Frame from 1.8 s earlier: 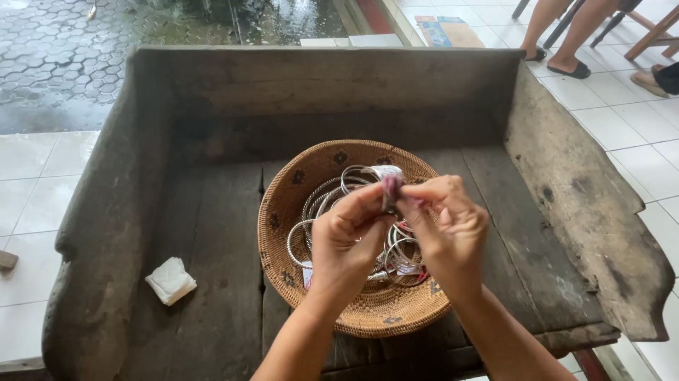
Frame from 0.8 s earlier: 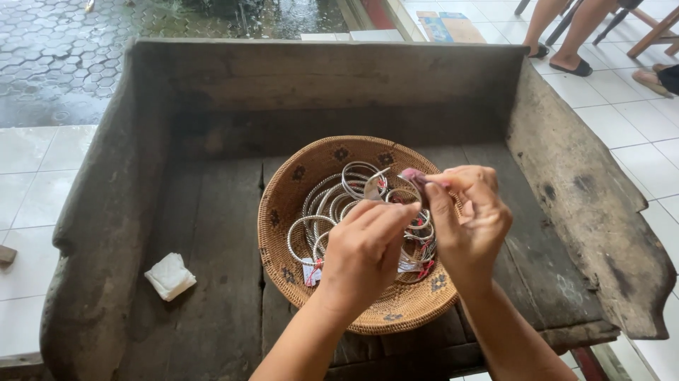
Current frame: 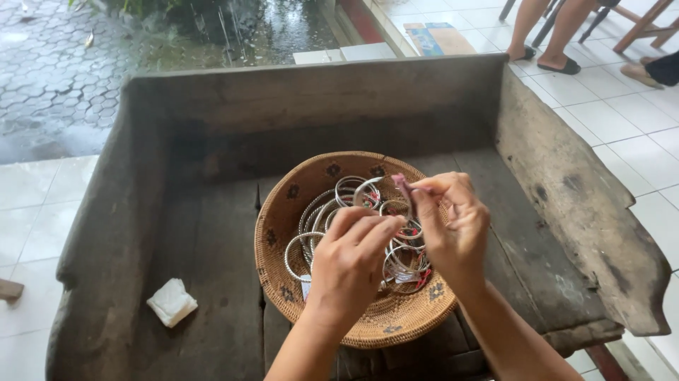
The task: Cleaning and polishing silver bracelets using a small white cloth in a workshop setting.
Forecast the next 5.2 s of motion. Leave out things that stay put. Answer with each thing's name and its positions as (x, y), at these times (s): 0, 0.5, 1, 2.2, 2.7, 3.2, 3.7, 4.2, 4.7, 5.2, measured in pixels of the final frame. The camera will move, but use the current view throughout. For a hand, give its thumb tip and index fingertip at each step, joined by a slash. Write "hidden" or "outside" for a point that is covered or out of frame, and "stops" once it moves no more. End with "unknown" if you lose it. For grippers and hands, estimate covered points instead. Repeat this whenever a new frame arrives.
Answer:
wide engraved silver cuff bracelet: (380, 196) (374, 198) (382, 198) (376, 193) (372, 194) (377, 196) (377, 198) (401, 220) (403, 213) (374, 203)
small maroon polishing cloth: (403, 190) (379, 204) (387, 201) (388, 208) (385, 209) (405, 201) (407, 199) (424, 203) (418, 197) (388, 206)
left hand: (383, 233)/(401, 218) (377, 226)/(377, 203) (382, 235)/(378, 196) (389, 235)/(389, 203) (384, 231)/(387, 204) (378, 232)/(401, 218) (372, 237)/(402, 215) (386, 241)/(396, 215) (407, 242)/(393, 200) (391, 228)/(378, 202)
right hand: (416, 192)/(413, 195) (391, 210)/(392, 212) (399, 206)/(401, 204) (400, 212)/(402, 205) (393, 213)/(393, 211) (413, 202)/(411, 193) (416, 204)/(410, 196) (430, 203)/(419, 193) (423, 189)/(416, 177) (400, 216)/(400, 207)

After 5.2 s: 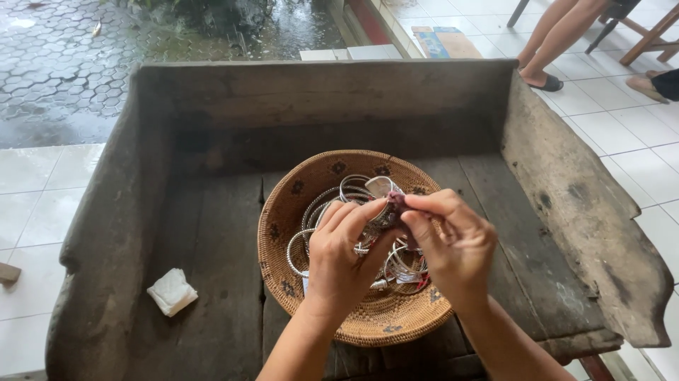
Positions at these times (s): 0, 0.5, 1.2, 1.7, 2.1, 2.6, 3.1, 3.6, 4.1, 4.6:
wide engraved silver cuff bracelet: (382, 203) (370, 201) (364, 197) (380, 198) (391, 202) (394, 205) (365, 192) (376, 197) (380, 198) (386, 199)
small maroon polishing cloth: (396, 206) (391, 207) (405, 204) (397, 206) (411, 203) (413, 202) (383, 220) (395, 216) (406, 219) (401, 214)
left hand: (398, 228)/(386, 202) (391, 226)/(379, 205) (367, 210)/(365, 204) (397, 228)/(395, 218) (407, 236)/(406, 225) (411, 237)/(409, 232) (371, 220)/(363, 204) (395, 234)/(392, 220) (394, 233)/(395, 224) (391, 234)/(386, 197)
right hand: (407, 217)/(408, 208) (395, 213)/(392, 206) (404, 204)/(403, 189) (400, 211)/(401, 203) (412, 208)/(419, 203) (412, 207)/(418, 193) (393, 218)/(388, 208) (409, 217)/(407, 211) (415, 215)/(415, 209) (409, 215)/(411, 212)

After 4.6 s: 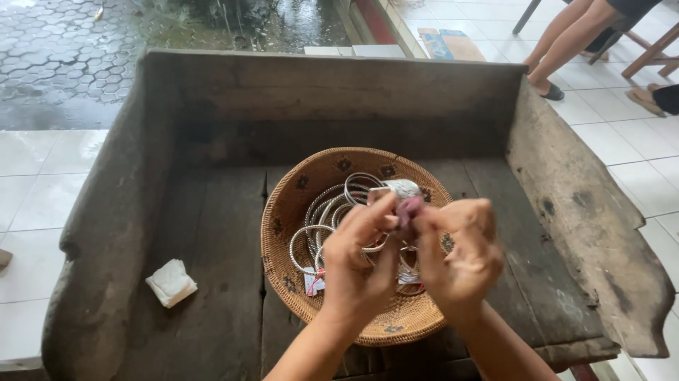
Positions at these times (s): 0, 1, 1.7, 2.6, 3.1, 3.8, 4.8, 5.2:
wide engraved silver cuff bracelet: (395, 197) (393, 198) (404, 209) (341, 212) (343, 217) (351, 216) (342, 205) (368, 191)
small maroon polishing cloth: (410, 213) (426, 210) (440, 198) (353, 235) (351, 242) (364, 232) (359, 209) (381, 198)
left hand: (397, 232)/(395, 195) (392, 233)/(413, 218) (397, 224)/(379, 181) (319, 195)/(333, 192) (321, 200)/(333, 202) (340, 211)/(351, 205) (341, 202)/(355, 190) (353, 181)/(372, 183)
right hand: (417, 214)/(419, 212) (438, 206)/(438, 211) (444, 205)/(434, 191) (359, 245)/(362, 238) (354, 249)/(362, 245) (367, 237)/(372, 235) (369, 214)/(369, 209) (386, 208)/(387, 209)

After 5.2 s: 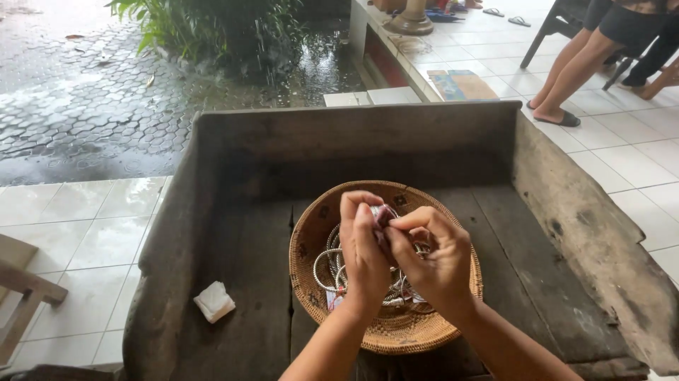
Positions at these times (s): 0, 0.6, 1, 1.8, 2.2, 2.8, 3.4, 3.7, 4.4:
wide engraved silver cuff bracelet: (376, 217) (376, 236) (375, 240) (372, 248) (378, 238) (380, 237) (377, 237) (376, 239) (413, 238)
small maroon polishing cloth: (386, 222) (385, 241) (383, 243) (383, 243) (373, 254) (387, 247) (382, 259) (388, 245) (437, 219)
left hand: (363, 209)/(379, 210) (365, 225)/(387, 227) (366, 219)/(383, 228) (358, 217)/(372, 228) (366, 220)/(388, 229) (370, 225)/(384, 229) (358, 228)/(376, 224) (364, 228)/(382, 227) (423, 264)/(400, 199)
right hand: (391, 230)/(392, 231) (392, 242)/(393, 241) (389, 242)/(388, 245) (386, 248)/(386, 246) (378, 266)/(380, 262) (394, 246)/(397, 246) (390, 261)/(388, 258) (394, 251)/(397, 250) (438, 213)/(438, 212)

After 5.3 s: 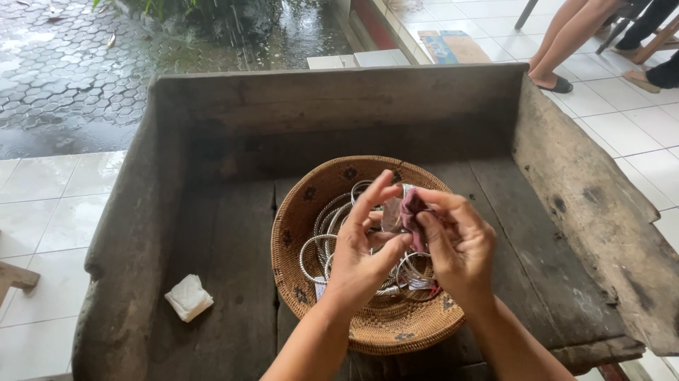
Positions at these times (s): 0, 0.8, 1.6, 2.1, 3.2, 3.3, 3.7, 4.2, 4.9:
left hand: (415, 238)/(386, 174) (420, 245)/(390, 193) (430, 250)/(399, 191) (429, 245)/(394, 188) (407, 231)/(382, 179) (412, 238)/(396, 183) (412, 232)/(387, 179) (405, 230)/(373, 182) (404, 225)/(395, 200)
right hand: (424, 215)/(418, 198) (415, 223)/(417, 215) (430, 208)/(429, 202) (423, 205)/(423, 201) (414, 221)/(415, 216) (421, 215)/(424, 210) (412, 224)/(418, 220) (415, 225)/(417, 219) (432, 221)/(432, 216)

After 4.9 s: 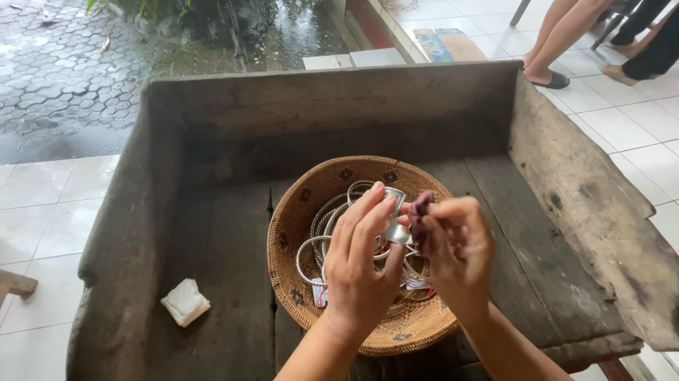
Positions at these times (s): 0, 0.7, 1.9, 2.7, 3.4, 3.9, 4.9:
wide engraved silver cuff bracelet: (395, 217) (391, 216) (394, 217) (420, 236) (425, 241) (420, 248) (415, 249)
small maroon polishing cloth: (420, 218) (411, 225) (423, 212) (403, 235) (411, 248) (416, 219) (398, 234)
left hand: (399, 226)/(390, 201) (395, 226)/(390, 205) (402, 238)/(387, 196) (432, 271)/(414, 206) (407, 268)/(421, 212) (422, 273)/(414, 241) (420, 277)/(412, 216)
right hand: (427, 222)/(428, 217) (420, 225)/(421, 219) (426, 210)/(428, 206) (421, 221)/(429, 216) (414, 230)/(421, 226) (428, 224)/(444, 227) (409, 231)/(418, 233)

